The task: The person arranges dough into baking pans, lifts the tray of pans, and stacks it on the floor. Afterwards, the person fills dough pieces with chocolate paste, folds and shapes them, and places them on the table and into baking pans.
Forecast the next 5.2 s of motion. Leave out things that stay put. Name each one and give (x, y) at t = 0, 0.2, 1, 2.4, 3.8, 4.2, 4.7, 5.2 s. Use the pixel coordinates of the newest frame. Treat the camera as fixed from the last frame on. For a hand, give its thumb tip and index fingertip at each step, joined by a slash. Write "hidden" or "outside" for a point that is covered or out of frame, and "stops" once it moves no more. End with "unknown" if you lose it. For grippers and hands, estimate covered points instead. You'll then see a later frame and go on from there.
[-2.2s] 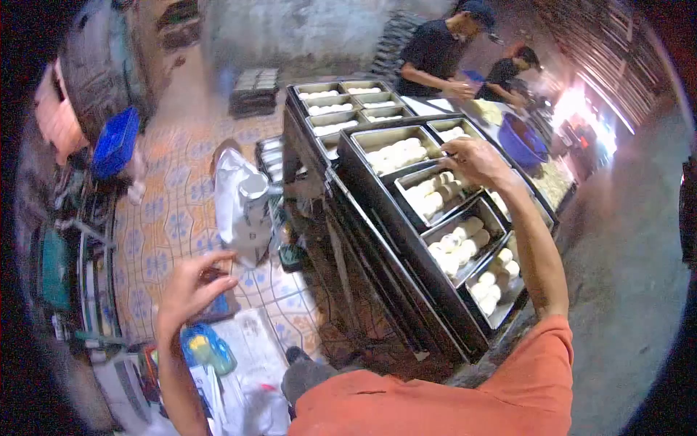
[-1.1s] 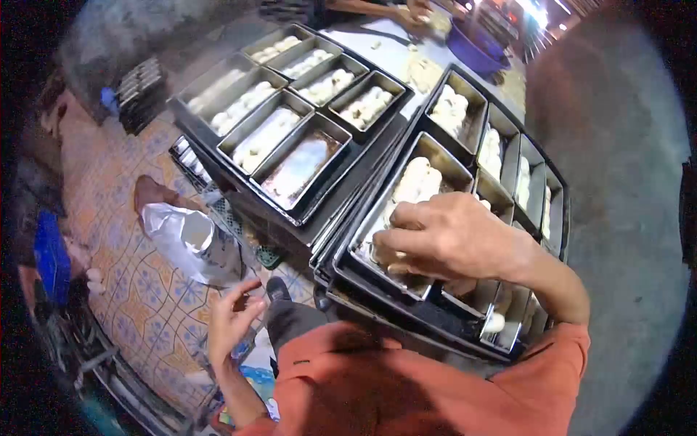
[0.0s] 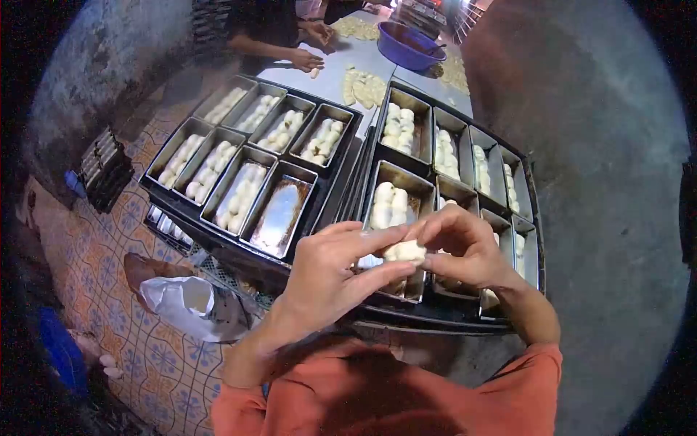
filled dough ball: (404, 253) (406, 248) (380, 266) (373, 268) stops
filled dough ball: hidden hidden (382, 233) (392, 222) (390, 221) (387, 224) (381, 241) (380, 238)
left hand: (402, 270)/(398, 231) (398, 254)/(396, 237) (363, 256)/(361, 240) (365, 234)/(358, 210) (380, 209)/(373, 197) (362, 199)/(355, 166) (377, 226)/(372, 211) (371, 227)/(364, 214)
right hand: (423, 260)/(417, 235) (423, 273)/(415, 231) (405, 263)/(394, 245) (406, 222)/(402, 212) (406, 233)/(396, 200) (405, 219)/(394, 205) (402, 231)/(389, 223) (398, 203)/(391, 196)

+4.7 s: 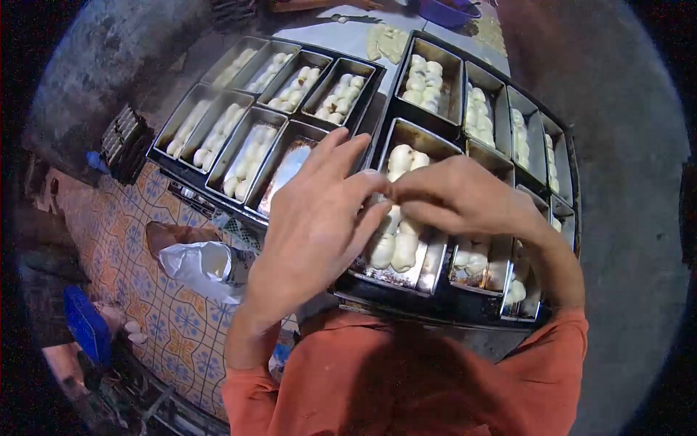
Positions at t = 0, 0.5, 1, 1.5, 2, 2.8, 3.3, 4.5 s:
black tray of dough-filled loaf pans: (479, 169) (479, 169) (479, 169) (485, 188) (484, 195) (458, 237) (113, 367) (130, 345)
filled dough ball: (381, 251) (381, 251) (381, 251) (360, 246) (344, 255) (367, 312) (159, 418) (175, 418)
filled dough ball: (389, 220) (391, 215) (391, 215) (370, 212) (358, 217) (190, 349) (137, 390) (160, 406)
left hand: (382, 203)/(377, 184) (379, 201)/(372, 185) (340, 153)/(336, 119) (342, 163)/(365, 162) (331, 175)/(348, 173) (292, 298)/(280, 201) unknown
right hand: (417, 209)/(402, 196) (415, 172)/(407, 163) (544, 163)/(543, 149) (582, 257)/(564, 251) (574, 263)/(578, 241) (610, 305)/(603, 277) (489, 433)/(495, 369) (192, 318)/(217, 292)

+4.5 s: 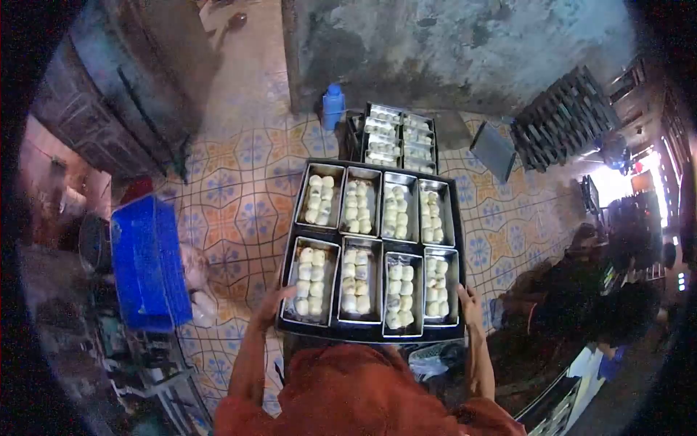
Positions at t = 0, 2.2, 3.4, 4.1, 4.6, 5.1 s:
black tray of dough-filled loaf pans: (376, 247) (396, 262) (396, 262) hidden hidden hidden
left hand: (294, 286)/(290, 262) (271, 354)/(266, 348) outside outside outside outside
right hand: (460, 284)/(465, 282) outside outside outside outside outside

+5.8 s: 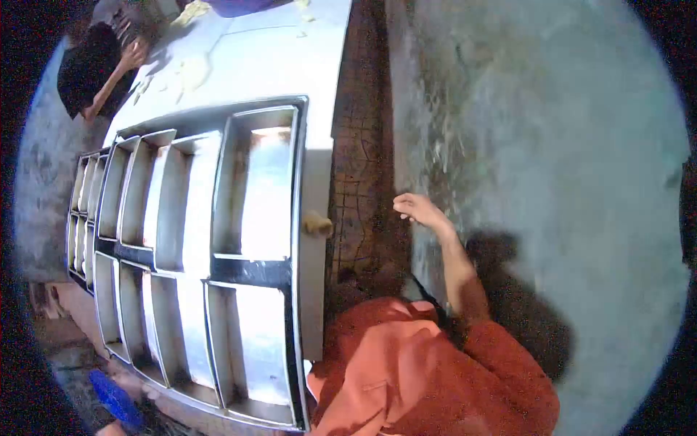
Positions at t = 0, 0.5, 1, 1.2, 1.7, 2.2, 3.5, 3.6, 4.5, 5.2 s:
small dough piece: hidden (306, 18) (306, 18) (306, 18) (306, 4) outside outside outside (272, 23) (284, 26)
right hand: (394, 203)/(393, 199) (358, 77)/(356, 79) (311, 17)/(317, 15) (302, 18)/(307, 14) (306, 2)/(299, 4) outside outside outside (274, 20)/(271, 21) (276, 18)/(274, 18)

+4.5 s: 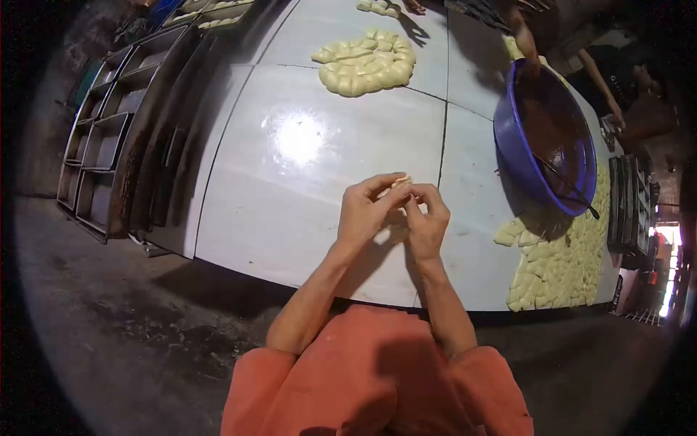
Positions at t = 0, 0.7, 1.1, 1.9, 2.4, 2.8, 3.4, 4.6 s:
small dough piece: (401, 185) (371, 210) (329, 210) stops
clump of cut dough pieces: (513, 232) (513, 232) (513, 232) (513, 232) (507, 237) (507, 237) (466, 196) (312, 145)
left hand: (402, 181)/(402, 171) (371, 197)/(380, 195) (320, 192)/(323, 187) (479, 207)/(478, 190) (525, 229)/(521, 206) (520, 230)/(510, 219) (483, 173)/(480, 165) (306, 131)/(304, 130)
right hand: (403, 190)/(405, 183) (379, 195)/(386, 191) (330, 210)/(333, 199) (513, 250)/(513, 253) (509, 249)/(515, 250) (525, 241)/(530, 241) (469, 199)/(471, 193) (340, 87)/(333, 89)

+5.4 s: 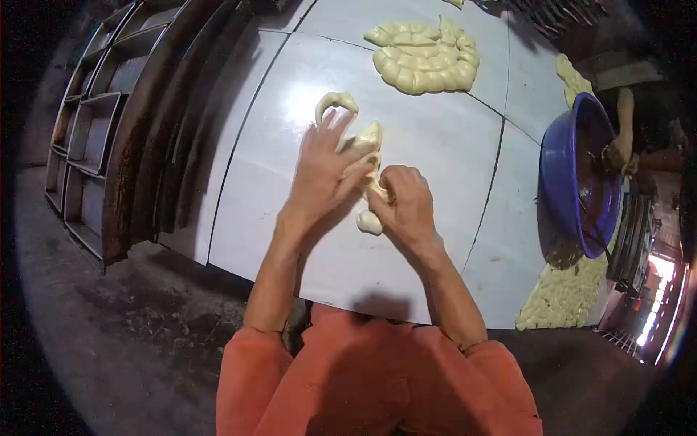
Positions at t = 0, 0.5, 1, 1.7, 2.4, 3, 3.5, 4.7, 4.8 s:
small dough piece: (382, 193) (400, 184) (426, 208) (450, 225) (509, 226) (595, 217) hidden (446, 223) (436, 219)
left hand: (367, 163)/(367, 142) (381, 182)/(392, 163) (382, 185)/(390, 169) (397, 196)/(403, 171) (510, 233)/(500, 180) (521, 257)/(519, 218) (502, 246)/(499, 228) (446, 192)/(442, 181) (438, 187)/(435, 179)
right hand: (372, 191)/(386, 179) (392, 184)/(398, 177) (423, 205)/(426, 200) (452, 229)/(444, 220) (500, 228)/(509, 210) (603, 213)/(601, 207) (561, 196)/(560, 194) (450, 204)/(444, 196) (443, 216)/(439, 199)

